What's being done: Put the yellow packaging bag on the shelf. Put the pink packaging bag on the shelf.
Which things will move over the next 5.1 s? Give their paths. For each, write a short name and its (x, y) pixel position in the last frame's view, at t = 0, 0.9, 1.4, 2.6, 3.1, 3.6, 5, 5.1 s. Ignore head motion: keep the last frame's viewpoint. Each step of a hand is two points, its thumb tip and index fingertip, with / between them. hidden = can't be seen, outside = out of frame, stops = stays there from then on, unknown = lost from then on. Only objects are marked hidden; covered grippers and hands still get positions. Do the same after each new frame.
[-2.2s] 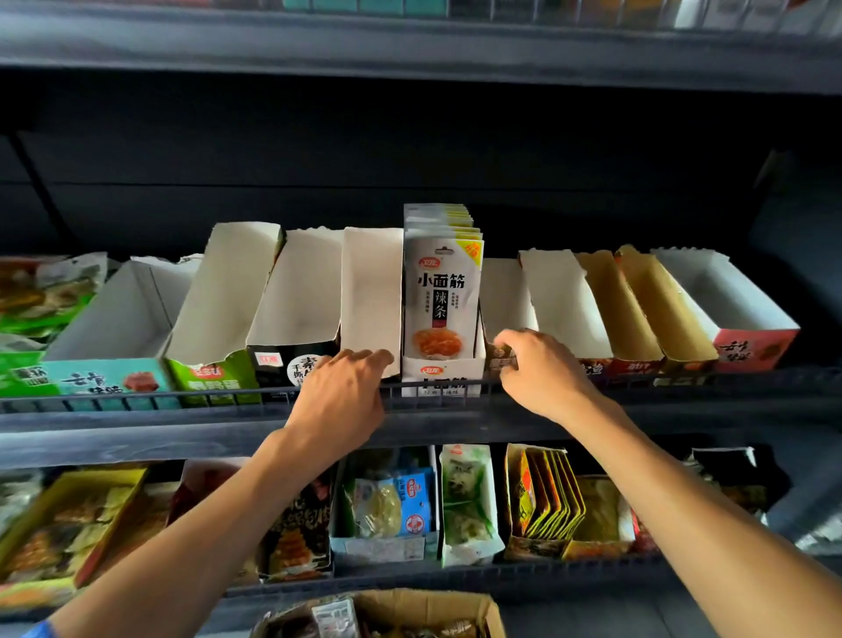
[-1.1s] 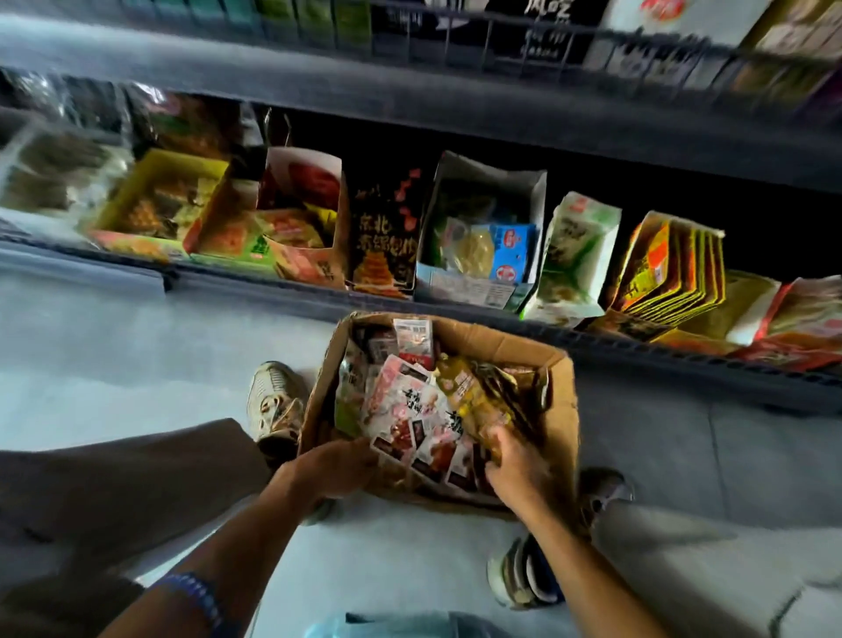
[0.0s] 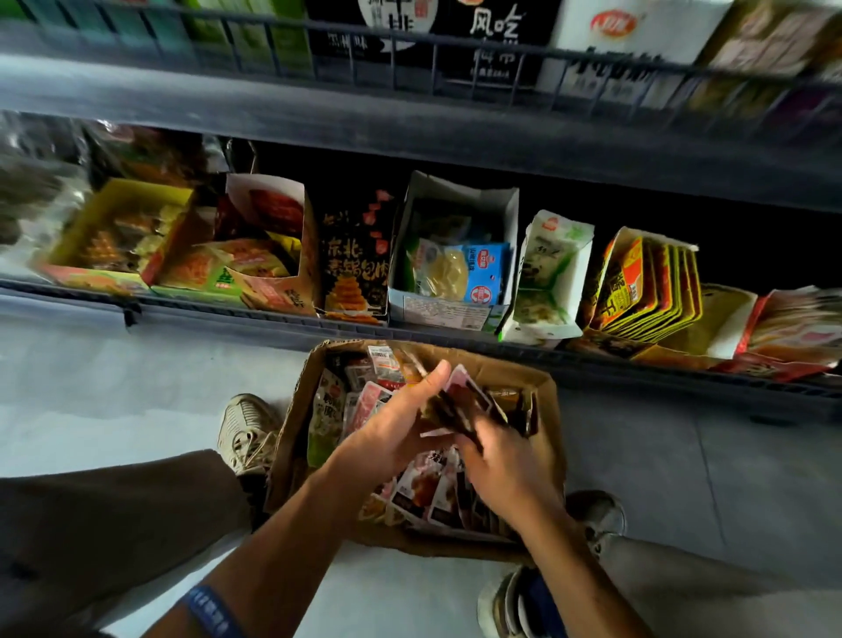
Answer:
bunch of yellow snack packets: (434, 392) (412, 403) (461, 360) outside outside outside hidden hidden
bunch of pink-and-white snack packets: (428, 487) (428, 487) (428, 487) hidden hidden hidden (444, 463) (444, 464)
left hand: (447, 368)/(470, 386) (431, 391)/(436, 386) (439, 357)/(446, 354) (752, 13)/(725, 37) (758, 5)/(749, 21) (749, 15)/(750, 19) (448, 465)/(437, 452) (452, 466)/(445, 454)
right hand: (456, 433)/(451, 414) (426, 403)/(441, 369) (479, 367)/(479, 356) outside outside outside (443, 494)/(505, 439) (445, 491)/(506, 438)

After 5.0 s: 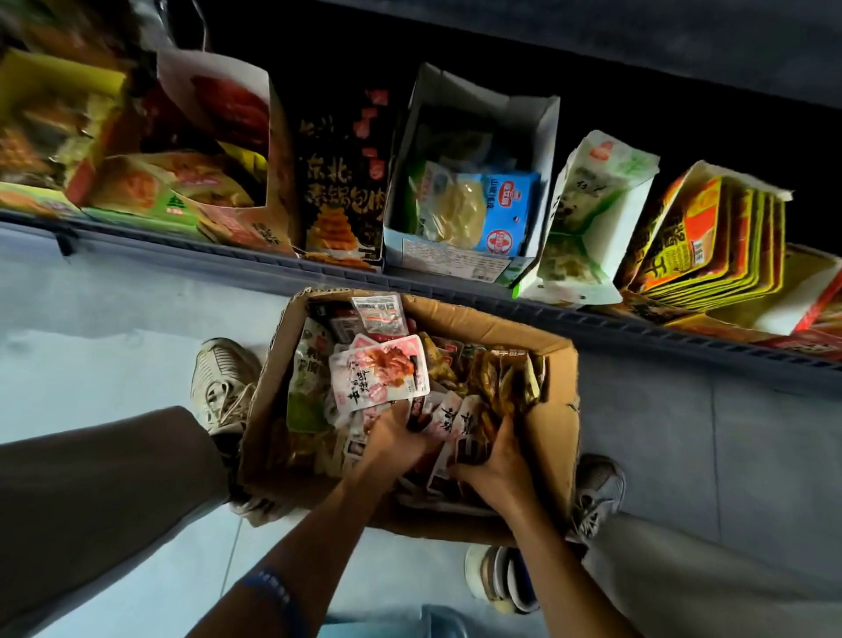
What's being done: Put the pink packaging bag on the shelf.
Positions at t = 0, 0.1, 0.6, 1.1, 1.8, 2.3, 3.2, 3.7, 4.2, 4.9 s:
bunch of pink-and-white snack packets: (441, 424) (441, 425) (418, 408) (434, 403) (327, 419) (411, 366) (420, 405) (385, 369) (327, 393) (554, 329)
left hand: (445, 435)/(434, 418) (451, 437)/(444, 423) (417, 413)/(417, 393) (405, 418)/(398, 382) (326, 401)/(313, 394) (354, 402)/(346, 385) (401, 382)/(394, 368) (395, 366)/(401, 367) (342, 363)/(319, 365) (540, 230)/(591, 272)
right hand: (438, 463)/(510, 404) (441, 461)/(511, 404) (452, 396)/(474, 376) (480, 397)/(487, 387) (360, 374)/(401, 342) (473, 357)/(475, 340) (467, 404)/(468, 383) (386, 420)/(401, 400) (412, 459)/(402, 436) (645, 307)/(645, 328)

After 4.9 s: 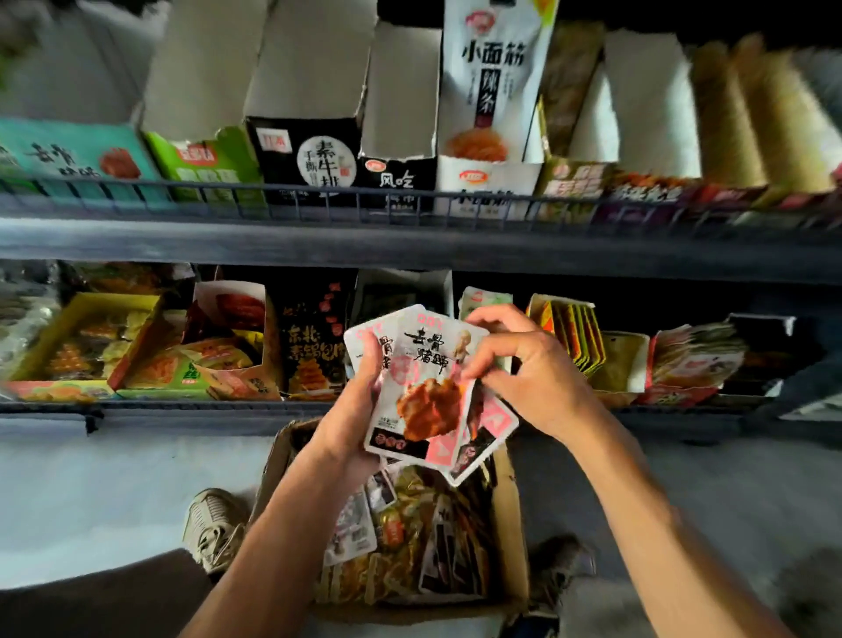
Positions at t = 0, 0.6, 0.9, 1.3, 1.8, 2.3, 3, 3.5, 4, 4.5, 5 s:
bunch of pink-and-white snack packets: (424, 391) (682, 216) outside outside (817, 74) (797, 96) outside hidden hidden hidden hidden
small bunch of pink-and-white snack packets: (355, 520) (355, 520) (355, 520) (355, 520) (355, 520) (355, 520) (355, 520) (355, 520) (333, 473) (339, 454) (325, 493)
left hand: (404, 346)/(445, 363) (757, 164)/(680, 135) outside outside outside/(839, 179) outside/(835, 183) (815, 172)/(817, 68) (371, 506)/(356, 473) (358, 525)/(333, 489) (346, 494)/(340, 483) (323, 463)/(320, 454)
right hand: (475, 375)/(467, 382) (714, 231)/(708, 155) outside outside (810, 126)/(801, 107) (802, 134)/(797, 109) outside (439, 480)/(445, 443) (365, 497)/(383, 468) (386, 448)/(390, 450) (445, 428)/(442, 421)

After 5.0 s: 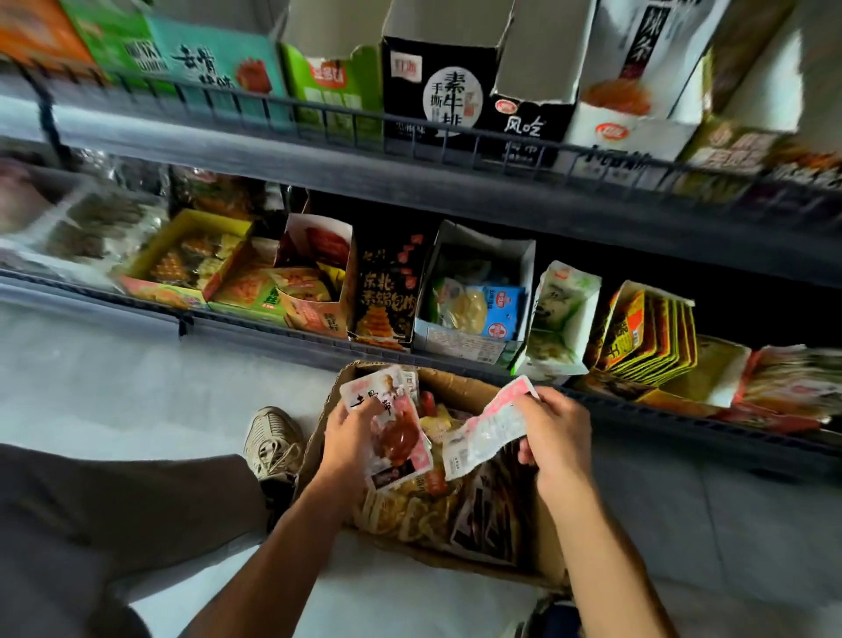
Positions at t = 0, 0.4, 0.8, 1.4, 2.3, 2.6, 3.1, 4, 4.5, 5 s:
small bunch of pink-and-white snack packets: (414, 424) (428, 412) (377, 423) (331, 427) (369, 457) (363, 460) (328, 416) (372, 449) (426, 423) (507, 318)
white spicy gluten snack bag: hidden hidden hidden hidden hidden hidden hidden (473, 451) (481, 427) (592, 302)
left hand: (389, 402)/(386, 394) (397, 391)/(411, 394) (406, 421)/(390, 411) (342, 422)/(330, 407) (387, 442)/(384, 422) (377, 450)/(372, 426) (333, 417)/(326, 401) (381, 442)/(380, 423) (435, 388)/(434, 386) (519, 296)/(506, 265)
right hand: (515, 395)/(512, 387) (494, 406)/(453, 421) (437, 434)/(439, 445) (423, 447)/(427, 428) (508, 489)/(484, 477) (490, 496)/(479, 476) (435, 483)/(442, 454) (487, 457)/(471, 439) (500, 408)/(478, 396) (629, 273)/(689, 253)

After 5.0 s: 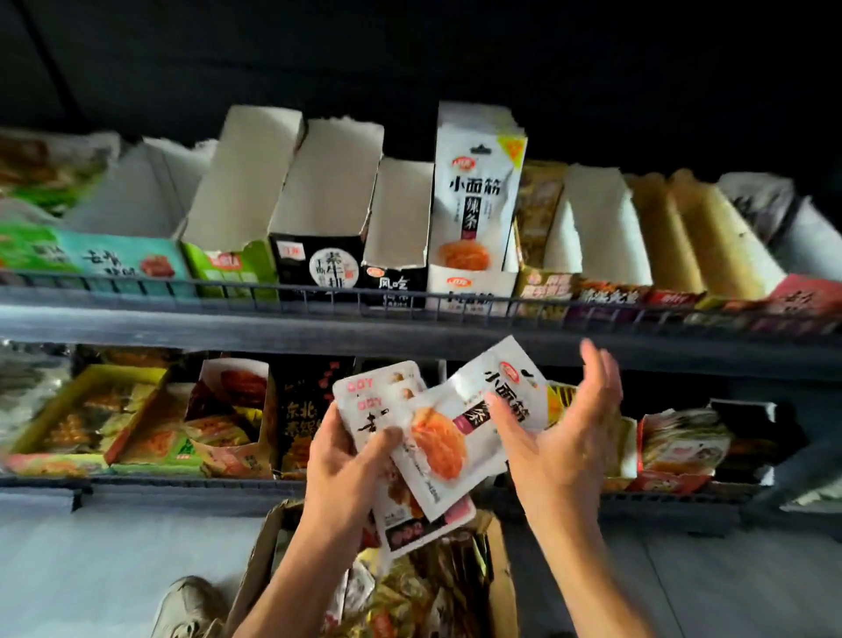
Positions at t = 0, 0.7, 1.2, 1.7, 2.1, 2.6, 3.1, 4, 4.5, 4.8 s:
small bunch of pink-and-white snack packets: (395, 454) (391, 283) (668, 218) (807, 210) (775, 217) (774, 220) (765, 228) (815, 230) hidden hidden
white spicy gluten snack bag: (467, 424) (477, 212) (473, 219) stops
left hand: (405, 429)/(392, 403) (383, 250)/(380, 232) (662, 178)/(672, 170) (742, 243)/(749, 223) (731, 262)/(743, 242) (719, 260)/(730, 235) (715, 261)/(726, 236) (616, 354)/(611, 280) (331, 637)/outside outside/(342, 625)
right hand: (488, 397)/(535, 368) (507, 207)/(518, 197) (663, 232)/(657, 203) (803, 220)/(816, 210) (764, 250)/(768, 232) (765, 220)/(794, 194) (766, 219)/(776, 216) (671, 330)/(711, 264) outside (427, 626)/(429, 600)

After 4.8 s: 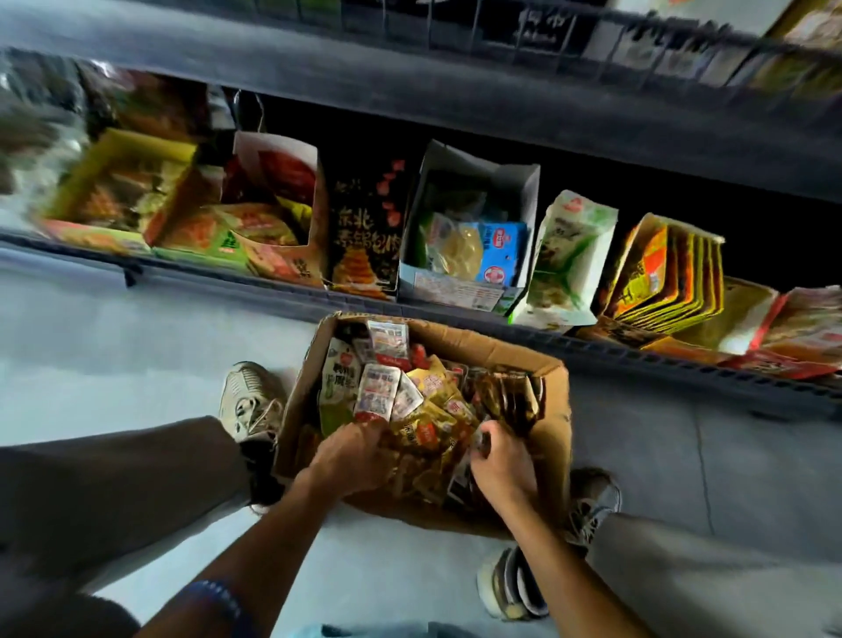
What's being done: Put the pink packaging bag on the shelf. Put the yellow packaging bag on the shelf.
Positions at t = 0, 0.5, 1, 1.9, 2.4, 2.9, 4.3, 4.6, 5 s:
bunch of yellow snack packets: (421, 445) (420, 451) (370, 410) (490, 379) (489, 317) (485, 317) outside outside outside
white-and-purple snack packet: hidden hidden hidden (431, 390) (410, 476) stops
left hand: (396, 452)/(391, 427) (418, 469)/(414, 439) (354, 413)/(341, 400) (442, 375)/(446, 361) (492, 367)/(478, 331) (486, 297)/(486, 288) outside outside (797, 10)/outside
right hand: (474, 445)/(477, 423) (449, 437)/(447, 398) (410, 433)/(421, 426) (494, 376)/(494, 358) (455, 380)/(468, 327) (511, 322)/(507, 288) outside outside outside

